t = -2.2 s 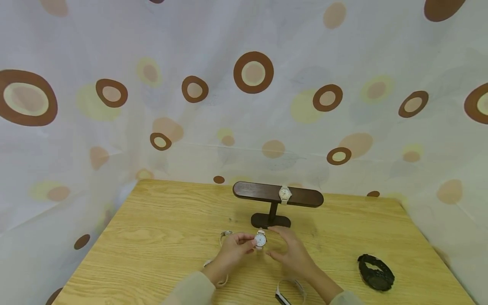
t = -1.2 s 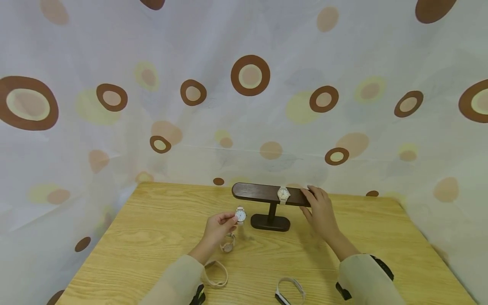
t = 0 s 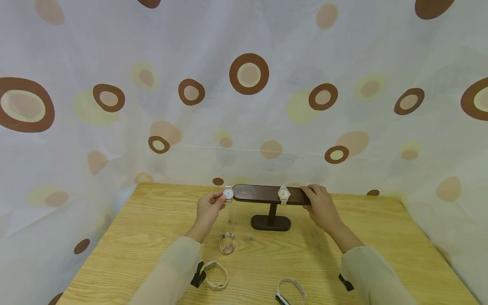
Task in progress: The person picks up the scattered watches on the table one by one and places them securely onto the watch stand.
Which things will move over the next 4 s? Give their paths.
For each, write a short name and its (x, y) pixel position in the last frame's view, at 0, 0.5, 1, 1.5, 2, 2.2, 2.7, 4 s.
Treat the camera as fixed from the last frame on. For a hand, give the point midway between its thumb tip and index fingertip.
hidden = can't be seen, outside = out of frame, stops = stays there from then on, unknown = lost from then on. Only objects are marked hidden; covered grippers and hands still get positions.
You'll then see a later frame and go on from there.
white-strap watch with round white dial: (228, 194) (235, 191) (236, 191) (236, 191) (236, 191) (236, 191) (236, 191) (241, 192)
left hand: (232, 193) (237, 190) (238, 187) (243, 189) (244, 189) (245, 190) (246, 190) (251, 191)

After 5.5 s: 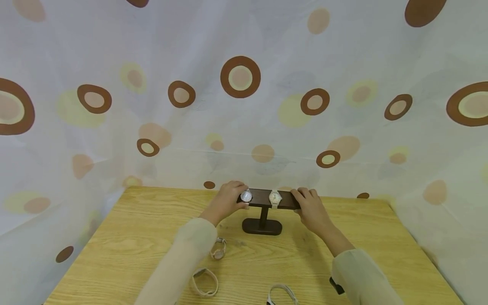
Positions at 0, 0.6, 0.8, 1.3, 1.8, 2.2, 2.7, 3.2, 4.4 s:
white-strap watch with round white dial: (246, 197) (250, 197) (251, 197) (257, 197) stops
left hand: (255, 196) (259, 197) (260, 197) (266, 197) (268, 198) (268, 197) (268, 197) (266, 196) (223, 201)

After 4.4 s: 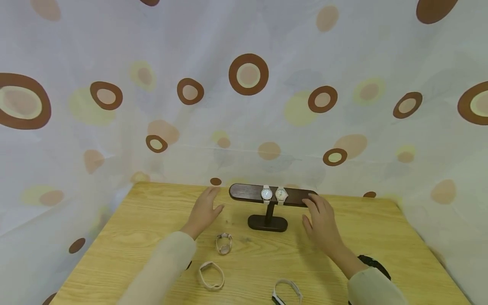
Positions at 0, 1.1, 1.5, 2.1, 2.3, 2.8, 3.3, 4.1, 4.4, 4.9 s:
rose-gold watch with shiny dial: (223, 244) (230, 245) (244, 247) (258, 247) (261, 241) (265, 238) (271, 237) (283, 236) (292, 234) (310, 231)
left hand: (230, 197) (238, 243) (251, 242) (264, 240) (266, 236) (269, 233) (273, 232) (274, 232) (259, 227) (240, 206)
right hand: (305, 204) (264, 246) (259, 242) (265, 235) (269, 234) (272, 232) (274, 234) (285, 234) (294, 232) (311, 227)

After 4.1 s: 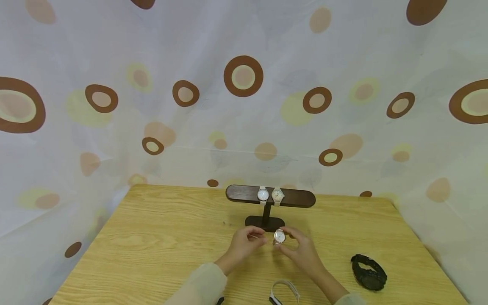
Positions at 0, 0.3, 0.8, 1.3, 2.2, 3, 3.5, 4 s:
rose-gold watch with shiny dial: (279, 236) (288, 234) (307, 231) (319, 220) (315, 199) (312, 198) (311, 198) (306, 197)
left hand: (271, 233) (256, 228) (237, 207) (241, 196) (244, 193) stops
right hand: (282, 234) (291, 232) (308, 227) (320, 217) (316, 197) (314, 195) (312, 195) (308, 196)

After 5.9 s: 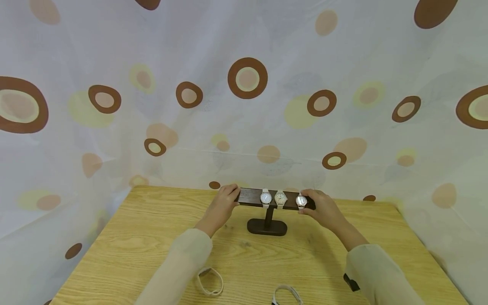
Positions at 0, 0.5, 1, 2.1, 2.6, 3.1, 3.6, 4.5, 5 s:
light grey fitness band with black screen: (287, 297) (287, 297) (287, 297) (287, 297) (287, 297) (287, 297) (287, 297) (276, 303) (270, 296)
left hand: (246, 194) (246, 194) (246, 194) (246, 194) (246, 194) (241, 195) (240, 213) (262, 253) (270, 266)
right hand: (303, 200) (302, 200) (297, 200) (297, 198) (298, 198) (302, 197) (290, 234) (276, 300) (271, 286)

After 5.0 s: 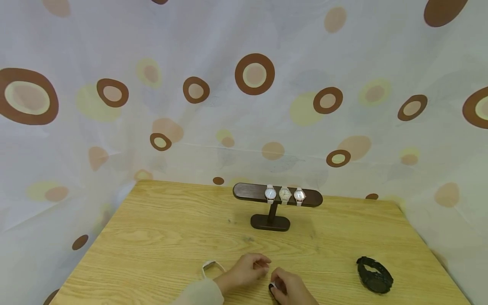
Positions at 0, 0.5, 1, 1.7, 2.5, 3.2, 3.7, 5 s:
light grey fitness band with black screen: (273, 290) (271, 274) (269, 264) (259, 241) (241, 225) (227, 202) (229, 192) (241, 190)
left hand: (274, 261) (277, 254) (278, 259) (269, 237) (251, 223) (238, 201) (240, 191) (251, 189)
right hand: (274, 280) (276, 258) (276, 249) (285, 234) (306, 203) (303, 197) stops

